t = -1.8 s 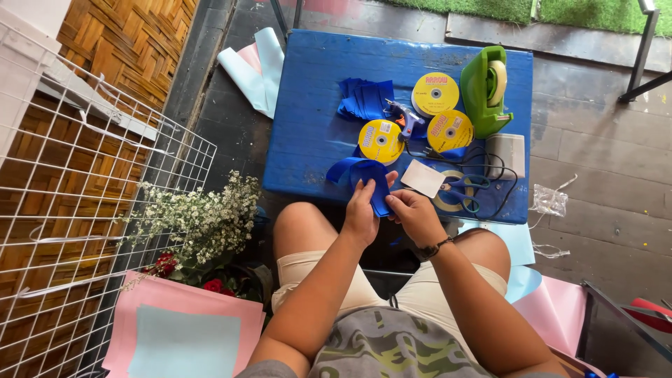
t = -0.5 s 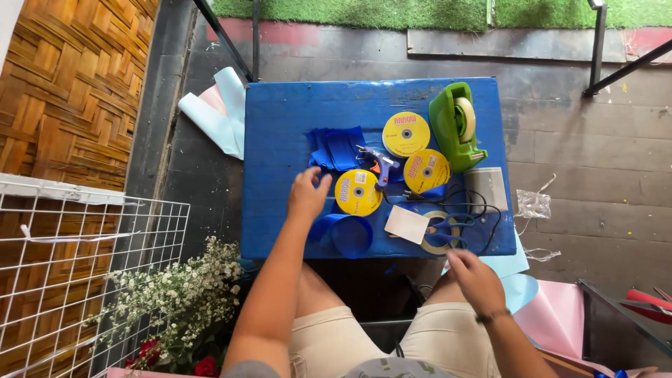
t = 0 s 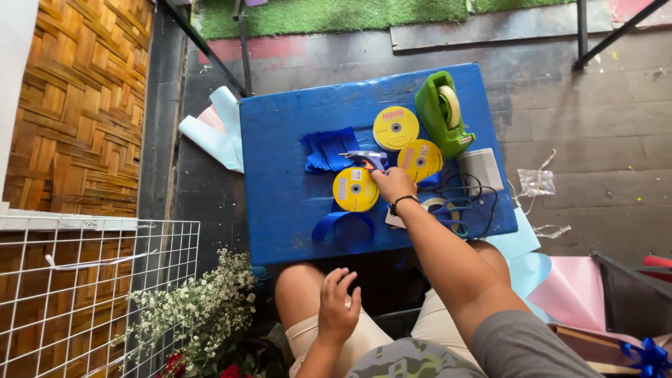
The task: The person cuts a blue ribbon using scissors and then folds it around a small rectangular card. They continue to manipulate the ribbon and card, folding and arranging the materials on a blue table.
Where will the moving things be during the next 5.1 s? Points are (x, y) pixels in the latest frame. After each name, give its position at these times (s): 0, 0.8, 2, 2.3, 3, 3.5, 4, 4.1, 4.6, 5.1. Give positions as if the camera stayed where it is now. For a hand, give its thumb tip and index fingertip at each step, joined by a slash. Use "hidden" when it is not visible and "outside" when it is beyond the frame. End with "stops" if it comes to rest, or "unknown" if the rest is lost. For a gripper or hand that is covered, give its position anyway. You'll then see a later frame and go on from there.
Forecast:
blue hot glue gun: (372, 160) (530, 138) (458, 169) (459, 153) (578, 91) (553, 201) (359, 269) (347, 276) (328, 292) (311, 297)
left hand: (357, 289)/(354, 274) (355, 288)/(354, 274) (354, 287)/(354, 274) (353, 288)/(353, 274) (356, 287)/(355, 273) (330, 246)/(373, 227) (332, 306)/(354, 249) (361, 315)/(356, 254) (344, 301)/(345, 269) (315, 298)/(325, 273)
right hand: (373, 171)/(381, 185) (550, 169)/(527, 173) (470, 193)/(468, 187) (480, 183)/(477, 172) (614, 158)/(595, 149) (583, 305)/(513, 256) (381, 294)/(370, 295) (374, 300)/(366, 305) (362, 321)/(353, 301) (365, 320)/(356, 294)

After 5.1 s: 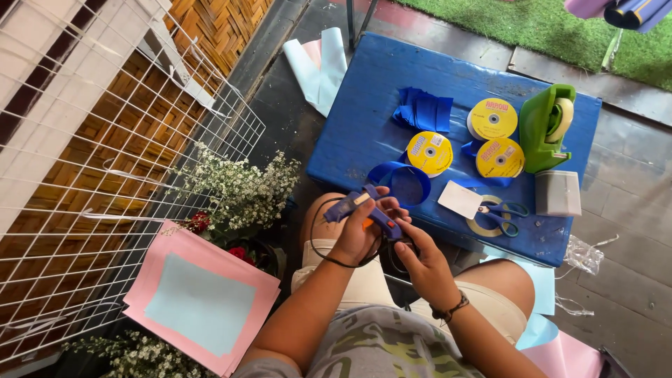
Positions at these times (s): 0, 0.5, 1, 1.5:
blue hot glue gun: (360, 205) (262, 192) (176, 259) (179, 233)
left hand: (370, 201)/(385, 189) (283, 187)/(274, 171) (190, 255)/(181, 254) (188, 225)/(184, 226)
right hand: (399, 244)/(400, 221) (452, 262)/(448, 254) (479, 267)/(473, 262) (492, 276)/(484, 272)

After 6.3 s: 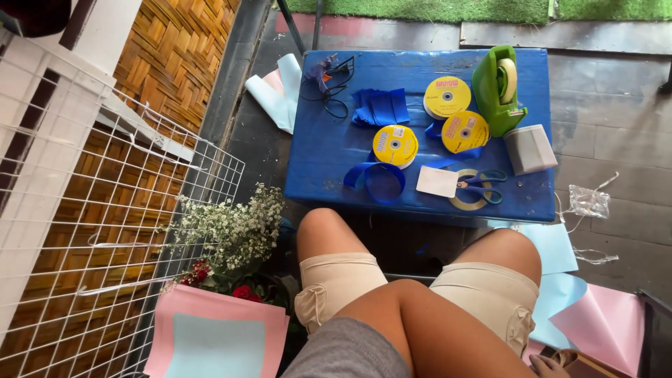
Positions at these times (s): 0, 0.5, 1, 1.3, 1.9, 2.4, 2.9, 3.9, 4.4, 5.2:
small rectangular card: (437, 182) (437, 182) (437, 182) (437, 182) (437, 182) (437, 182) (437, 182) (428, 184) (344, 244) (312, 264)
long blue ribbon: (376, 180) (376, 180) (376, 180) (376, 180) (376, 180) (376, 180) (376, 180) (376, 180) (376, 180) (350, 131)

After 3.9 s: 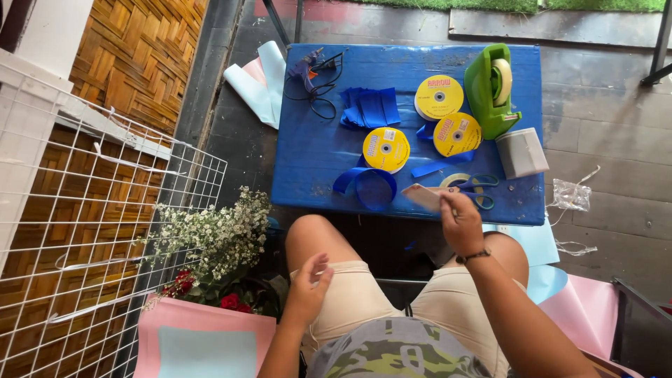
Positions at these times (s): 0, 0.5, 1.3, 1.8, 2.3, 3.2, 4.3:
small rectangular card: (423, 196) (338, 263) (305, 284) (317, 287) (328, 288) (306, 289) (304, 278)
long blue ribbon: (366, 186) (366, 186) (341, 141) (569, 47) (546, 242) (367, 194) (363, 168)
left hand: (329, 270)/(326, 254) (327, 266)/(332, 262) (297, 283)/(303, 278) (310, 283)/(314, 278) (319, 280)/(324, 279) (300, 287)/(305, 281) (300, 278)/(304, 276)
right hand: (442, 202)/(437, 195) (365, 245)/(361, 240) (349, 123)/(346, 122) (609, 50)/(607, 49) (645, 249)/(630, 231) (383, 187)/(379, 188) (399, 126)/(397, 125)

